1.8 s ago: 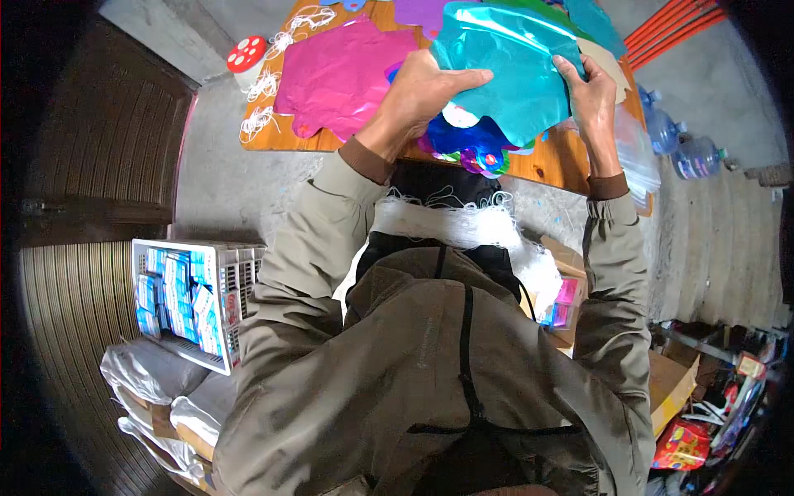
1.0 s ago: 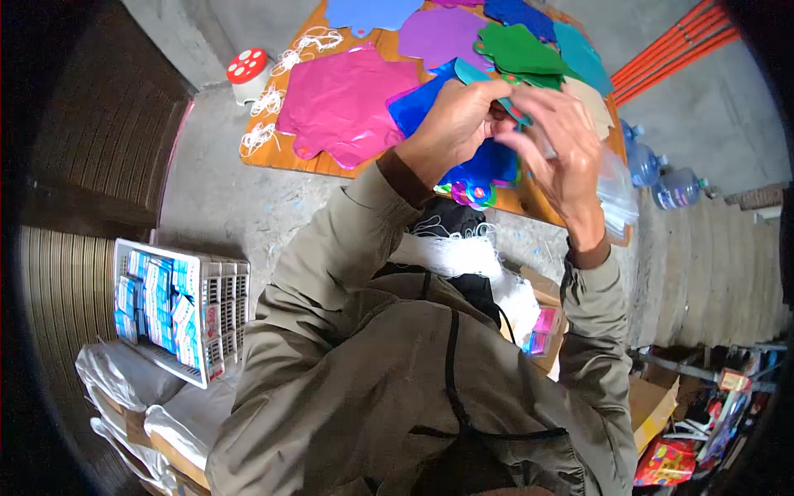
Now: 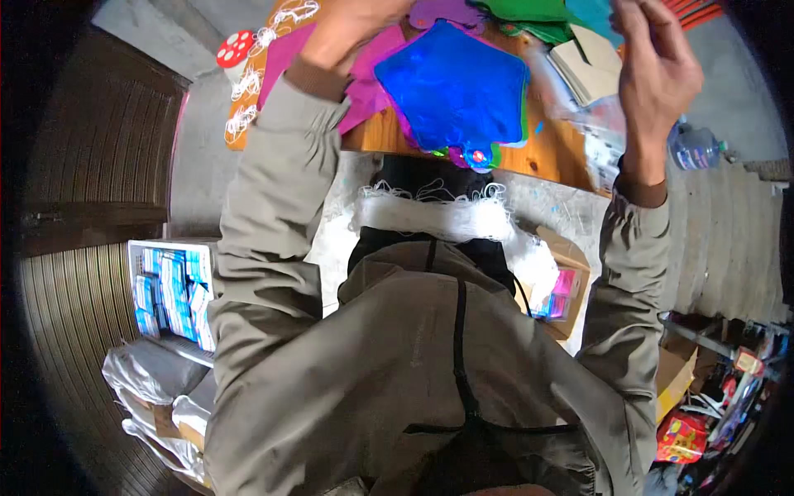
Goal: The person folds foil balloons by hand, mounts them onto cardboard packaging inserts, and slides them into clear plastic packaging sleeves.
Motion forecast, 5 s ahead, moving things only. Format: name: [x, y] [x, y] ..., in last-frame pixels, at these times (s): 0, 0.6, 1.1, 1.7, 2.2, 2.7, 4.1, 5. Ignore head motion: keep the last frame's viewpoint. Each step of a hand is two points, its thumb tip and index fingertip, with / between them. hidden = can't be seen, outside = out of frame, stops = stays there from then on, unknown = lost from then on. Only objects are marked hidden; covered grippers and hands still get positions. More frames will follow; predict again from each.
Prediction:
teal foil balloon: [495, 75] [462, 85] [456, 91] [453, 98] [443, 106] [444, 107] [444, 102] [449, 115]
stack of pink and blue foil balloons: [453, 89] [453, 89] [453, 89] [420, 140] [403, 153] [400, 151] hidden hidden
left hand: outside [398, 91]/[428, 78] [440, 151]/[458, 171] [458, 168]/[464, 183] [449, 153]/[464, 167] [460, 159]/[460, 177] [465, 155]/[466, 162] [461, 161]/[470, 182]
right hand: outside [496, 150]/[492, 139] [502, 152]/[491, 179] [489, 157]/[479, 184] [466, 177]/[456, 202] [458, 178]/[457, 192] [471, 56]/[489, 59] [512, 162]/[504, 192]

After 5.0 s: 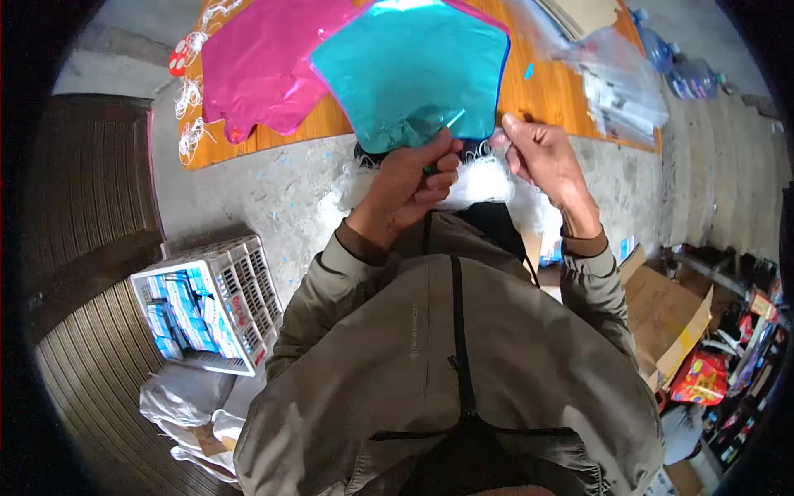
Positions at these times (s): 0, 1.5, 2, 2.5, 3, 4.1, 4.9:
teal foil balloon: [416, 74] [451, 75] [418, 67] [419, 76] [428, 69] [462, 55] [434, 65]
stack of pink and blue foil balloons: hidden [380, 102] [360, 98] hidden hidden hidden hidden
left hand: [441, 127]/[455, 149] [370, 121]/[393, 138] [391, 128]/[415, 136] [373, 119]/[404, 140] [396, 123]/[410, 143] [389, 20]/[360, 11] [380, 25]/[368, 15]
right hand: [503, 119]/[497, 154] [486, 142]/[490, 163] [459, 121]/[469, 140] [451, 133]/[459, 158] [482, 138]/[483, 164] [473, 132]/[475, 161] [457, 35]/[456, 15]

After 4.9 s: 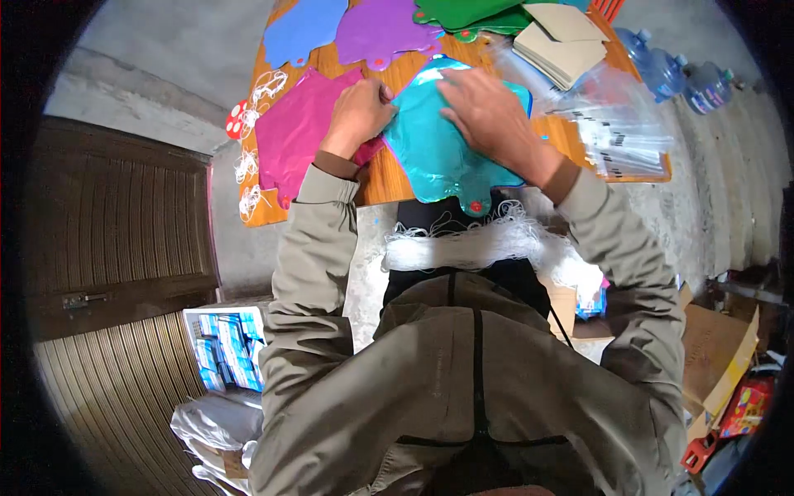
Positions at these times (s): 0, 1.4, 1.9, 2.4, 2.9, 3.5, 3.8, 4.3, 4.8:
teal foil balloon: [444, 139] [447, 145] [460, 153] [471, 167] [466, 161] [467, 147] [458, 145] [474, 157] [479, 159]
stack of pink and blue foil balloons: hidden hidden [423, 119] [437, 133] [434, 136] [435, 120] [426, 117] [444, 132] [446, 142]
left hand: [394, 108]/[384, 100] [415, 127]/[368, 107] [415, 135]/[414, 121] [439, 166]/[436, 103] unknown
right hand: [451, 112]/[446, 94] [442, 132]/[433, 113] [444, 134]/[436, 114] [450, 132]/[440, 94] [475, 120]/[437, 100] [472, 120]/[451, 81] [466, 125]/[452, 77] [466, 124]/[449, 80] [483, 130]/[452, 130]

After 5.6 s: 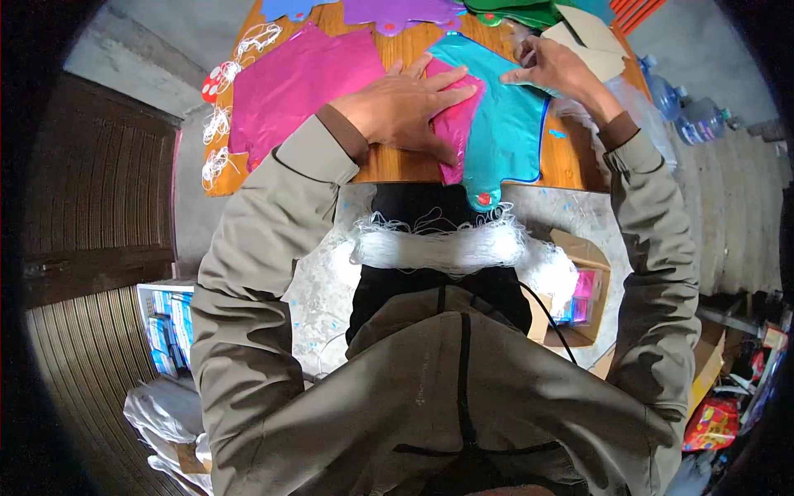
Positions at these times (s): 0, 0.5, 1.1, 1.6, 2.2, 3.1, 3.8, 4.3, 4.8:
teal foil balloon: [502, 122] [505, 121] [482, 129] [475, 173] [473, 172] [479, 177] [477, 181] [456, 55] [454, 51]
stack of pink and blue foil balloons: [457, 122] [459, 119] [459, 127] [465, 115] [471, 115] [471, 115] [468, 103] stops
left hand: [446, 160]/[473, 86] [450, 163]/[478, 87] [451, 156]/[481, 85] [454, 162]/[468, 54] [446, 158]/[456, 70] [445, 155]/[458, 70] [445, 164]/[469, 117] [446, 185]/[473, 132] [448, 134]/[446, 131]
right hand: [505, 81]/[515, 47] [506, 91]/[521, 75] [501, 125]/[502, 93] [484, 121]/[478, 106] [503, 203]/[498, 185] [491, 151]/[480, 102] [504, 211]/[484, 152] [498, 148]/[498, 140] [493, 127]/[521, 143]

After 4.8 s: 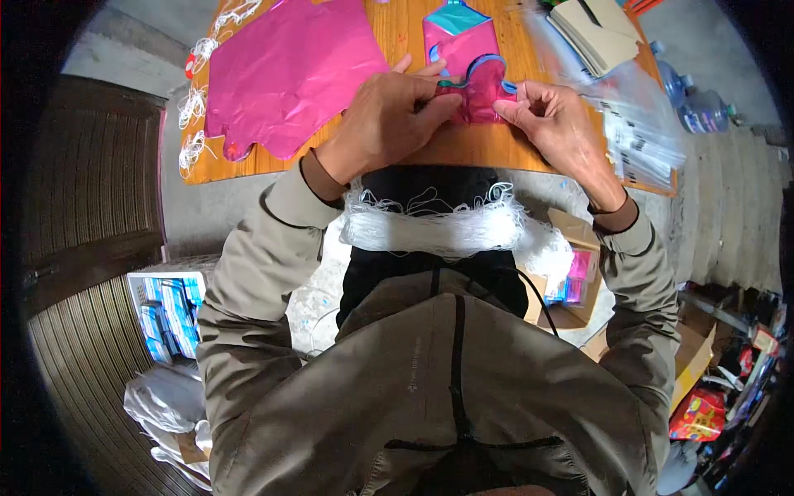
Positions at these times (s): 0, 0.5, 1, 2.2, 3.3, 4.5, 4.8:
left hand: [446, 111]/[444, 107] [452, 109]/[443, 84] [441, 108]/[468, 93] [439, 101]/[472, 93] [453, 95]/[468, 85] [444, 104]/[473, 77] [442, 105]/[471, 86]
right hand: [498, 105]/[528, 125] [499, 108]/[514, 95] [516, 101]/[527, 113] [470, 44]/[468, 37] [500, 69]/[475, 61] [539, 100]/[497, 61] [559, 59]/[544, 31]

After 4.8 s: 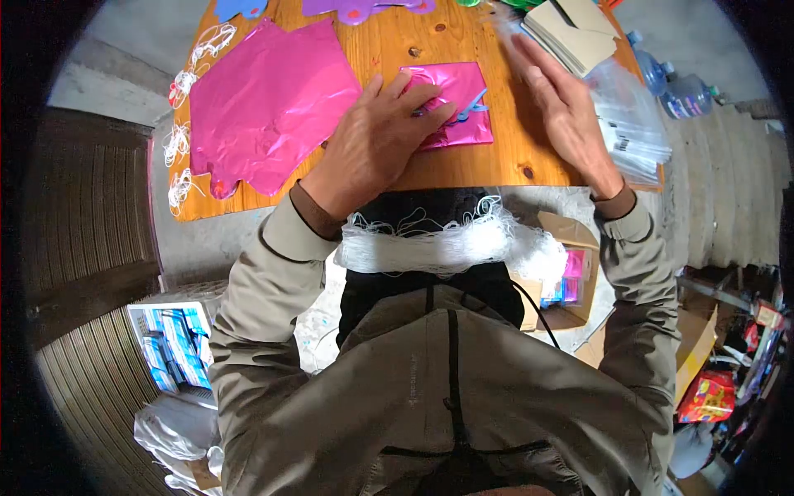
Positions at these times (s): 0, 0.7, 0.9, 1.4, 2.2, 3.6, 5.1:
stack of pink and blue foil balloons: [449, 105] [448, 106] [447, 106] [427, 106] [418, 110] [455, 108] [442, 105]
left hand: [420, 130]/[447, 107] [414, 128]/[445, 105] [415, 128]/[444, 104] [422, 131]/[443, 100] [413, 144]/[417, 84] [414, 116]/[437, 109] [417, 122]/[434, 107]
right hand: [535, 70]/[518, 42] [474, 73]/[495, 97] [475, 78]/[495, 97] [431, 133]/[435, 72] [430, 130]/[431, 71] [478, 99]/[471, 69] [337, 16]/[347, 3]

